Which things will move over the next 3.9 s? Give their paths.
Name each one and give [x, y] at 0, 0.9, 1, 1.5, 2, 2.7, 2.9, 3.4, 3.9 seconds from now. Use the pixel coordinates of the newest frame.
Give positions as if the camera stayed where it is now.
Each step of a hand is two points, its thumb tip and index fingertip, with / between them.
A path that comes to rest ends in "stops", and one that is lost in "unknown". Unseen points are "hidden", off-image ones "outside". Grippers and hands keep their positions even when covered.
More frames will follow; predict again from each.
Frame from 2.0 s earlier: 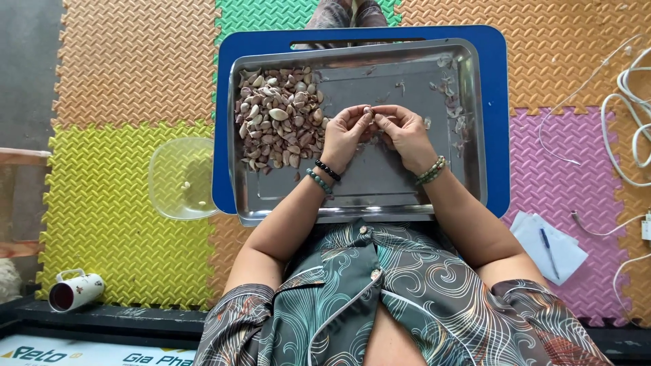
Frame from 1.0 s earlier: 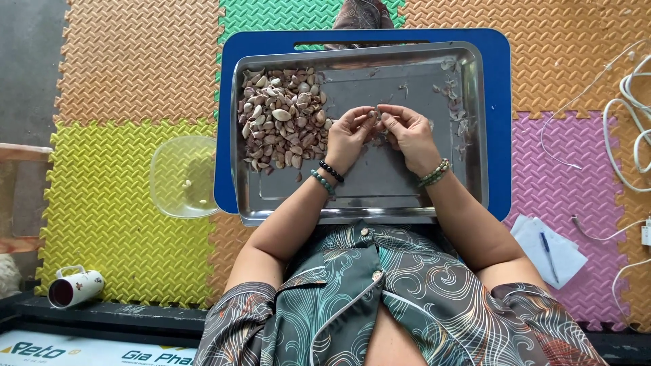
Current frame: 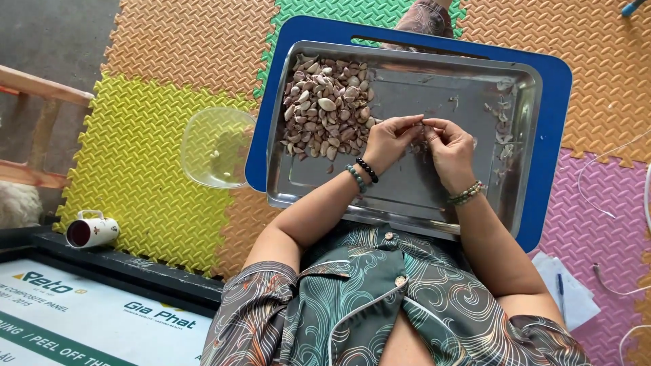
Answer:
left hand: [423, 130]/[424, 117] [427, 128]/[427, 119] [427, 127]/[427, 119] [419, 120]/[424, 109] [421, 123]/[425, 111] [422, 125]/[425, 112] [425, 128]/[427, 111] [426, 124]/[429, 110] [415, 116]/[419, 101]
right hand: [426, 125]/[423, 122] [434, 120]/[432, 117] [435, 119]/[433, 117] [434, 121]/[438, 116] [429, 125]/[428, 116] [430, 123]/[426, 119] [434, 122]/[430, 118] [443, 123]/[438, 116] [449, 118]/[441, 108]

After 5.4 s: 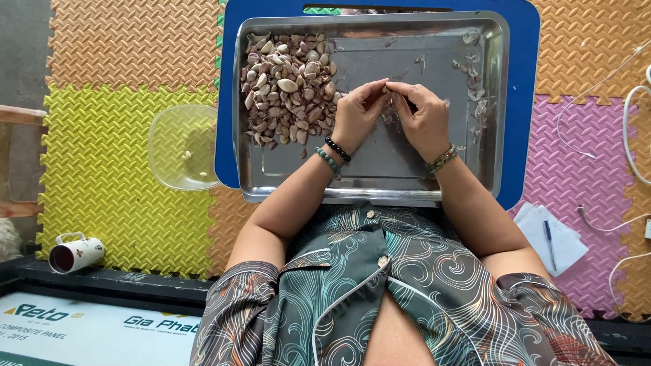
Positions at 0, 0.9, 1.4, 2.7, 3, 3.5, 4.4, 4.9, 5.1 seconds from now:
garlic clove: [388, 90] [390, 88] [393, 88] [380, 83] [378, 80] [388, 90] [391, 87] [394, 99] [398, 99]
left hand: [388, 96]/[388, 79] [389, 95]/[389, 77] [393, 95]/[393, 77] [381, 86]/[378, 77] [379, 81]/[378, 72] [389, 93]/[388, 81] [388, 96]/[389, 83] [394, 104]/[394, 95] [398, 107]/[398, 94]
right hand: [394, 92]/[387, 84] [395, 89]/[389, 78] [405, 85]/[401, 83] [396, 89]/[389, 87] [398, 88]/[394, 84] [397, 90]/[391, 81] [409, 84]/[404, 74] [394, 105]/[392, 98] [403, 102]/[400, 100]

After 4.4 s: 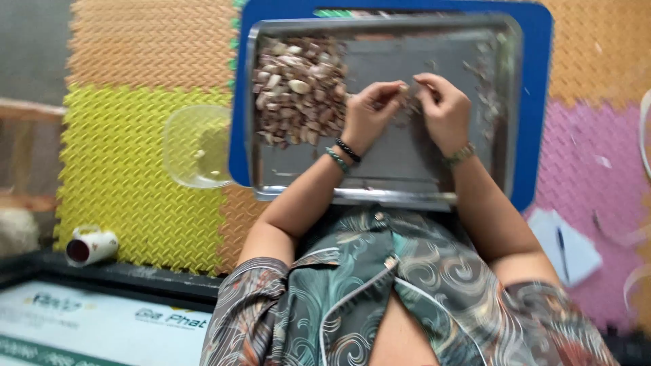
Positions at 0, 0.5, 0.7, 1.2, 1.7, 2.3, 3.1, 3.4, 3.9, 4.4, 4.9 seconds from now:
garlic clove: [404, 88] [407, 100] [411, 101] [400, 93] [402, 95] [404, 95] [403, 98] [406, 99] [403, 96] [394, 90] [396, 94]
left hand: [401, 98]/[403, 85] [406, 106]/[407, 97] [410, 109]/[410, 96] [399, 101]/[399, 86] [401, 102]/[401, 88] [402, 104]/[401, 89] [402, 107]/[402, 95] [404, 109]/[404, 96] [395, 98]/[396, 86] [396, 94]/[392, 81] [401, 103]/[394, 90]
right hand: [422, 87]/[417, 76] [407, 106]/[405, 100] [416, 104]/[412, 103] [404, 97]/[400, 92] [406, 96]/[402, 94] [407, 96]/[405, 94] [409, 99]/[404, 96] [415, 99]/[408, 97] [410, 104]/[408, 86] [405, 97]/[399, 88] [404, 95]/[398, 89]

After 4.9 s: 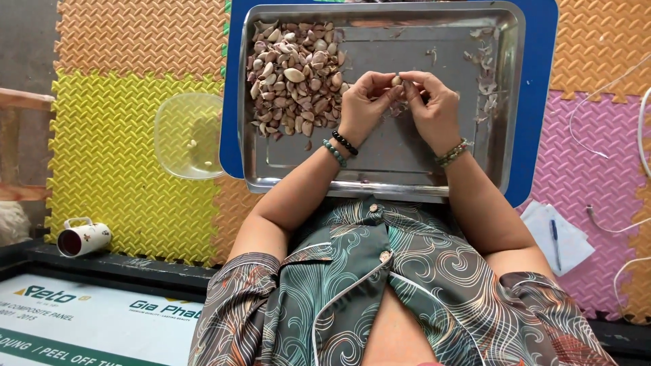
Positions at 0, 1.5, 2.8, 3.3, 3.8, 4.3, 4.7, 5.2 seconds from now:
garlic clove: [398, 80] [417, 106] [397, 84] [396, 82] [394, 84] [394, 84] [398, 81] [391, 81]
left hand: [403, 90]/[396, 76] [416, 109]/[414, 106] [397, 88]/[397, 78] [395, 87]/[398, 73] [397, 86]/[393, 73] [399, 87]/[394, 74] [394, 88]/[394, 77] [393, 89]/[392, 75]
right hand: [406, 80]/[400, 74] [430, 72]/[420, 64] [408, 80]/[403, 76] stops

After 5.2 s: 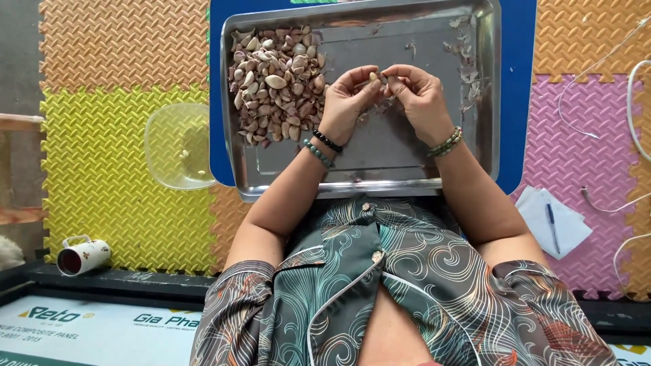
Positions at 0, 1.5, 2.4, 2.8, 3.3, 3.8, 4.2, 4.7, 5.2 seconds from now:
garlic clove: [374, 77] [377, 79] [375, 75] [380, 79] [372, 71] [376, 73] [380, 76] [287, 39] hidden
left hand: [377, 84]/[376, 70] [379, 84]/[376, 69] [378, 83]/[375, 70] [380, 87]/[379, 72] [369, 77]/[371, 63] [373, 78]/[374, 66] [376, 83]/[378, 68] [283, 54]/[282, 35] [223, 69]/[218, 57]
right hand: [389, 79]/[383, 75] [384, 79]/[378, 72] [396, 73]/[391, 67] [388, 81]/[383, 75] [401, 69]/[401, 53] [388, 73]/[383, 71] [398, 70]/[395, 66] [399, 71]/[398, 58] [395, 71]/[392, 61]

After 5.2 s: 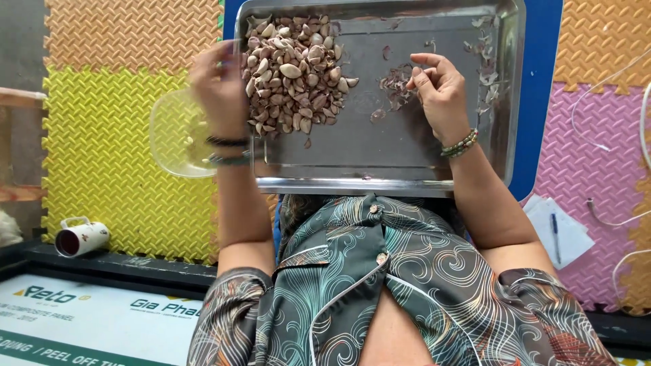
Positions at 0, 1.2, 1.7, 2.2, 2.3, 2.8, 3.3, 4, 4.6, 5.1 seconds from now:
garlic clove: hidden [392, 70] [393, 74] [401, 71] [402, 72] [404, 74] [397, 67] [403, 73] [406, 73] [396, 78]
left hand: [238, 55]/[234, 43] [390, 74]/[393, 60] [395, 76]/[395, 64] [394, 76]/[395, 67] [395, 77]/[397, 68] [400, 79]/[400, 71] [394, 74]/[397, 58] [397, 80]/[403, 64] [400, 82]/[399, 67] [392, 81]/[396, 66]
right hand: [414, 69]/[412, 59] [405, 77]/[399, 69] [405, 75]/[399, 68] [412, 75]/[407, 70] [412, 75]/[408, 71] [411, 72]/[406, 70] [412, 72]/[410, 67] [410, 76]/[404, 68] [418, 73]/[414, 65] [405, 80]/[402, 75]

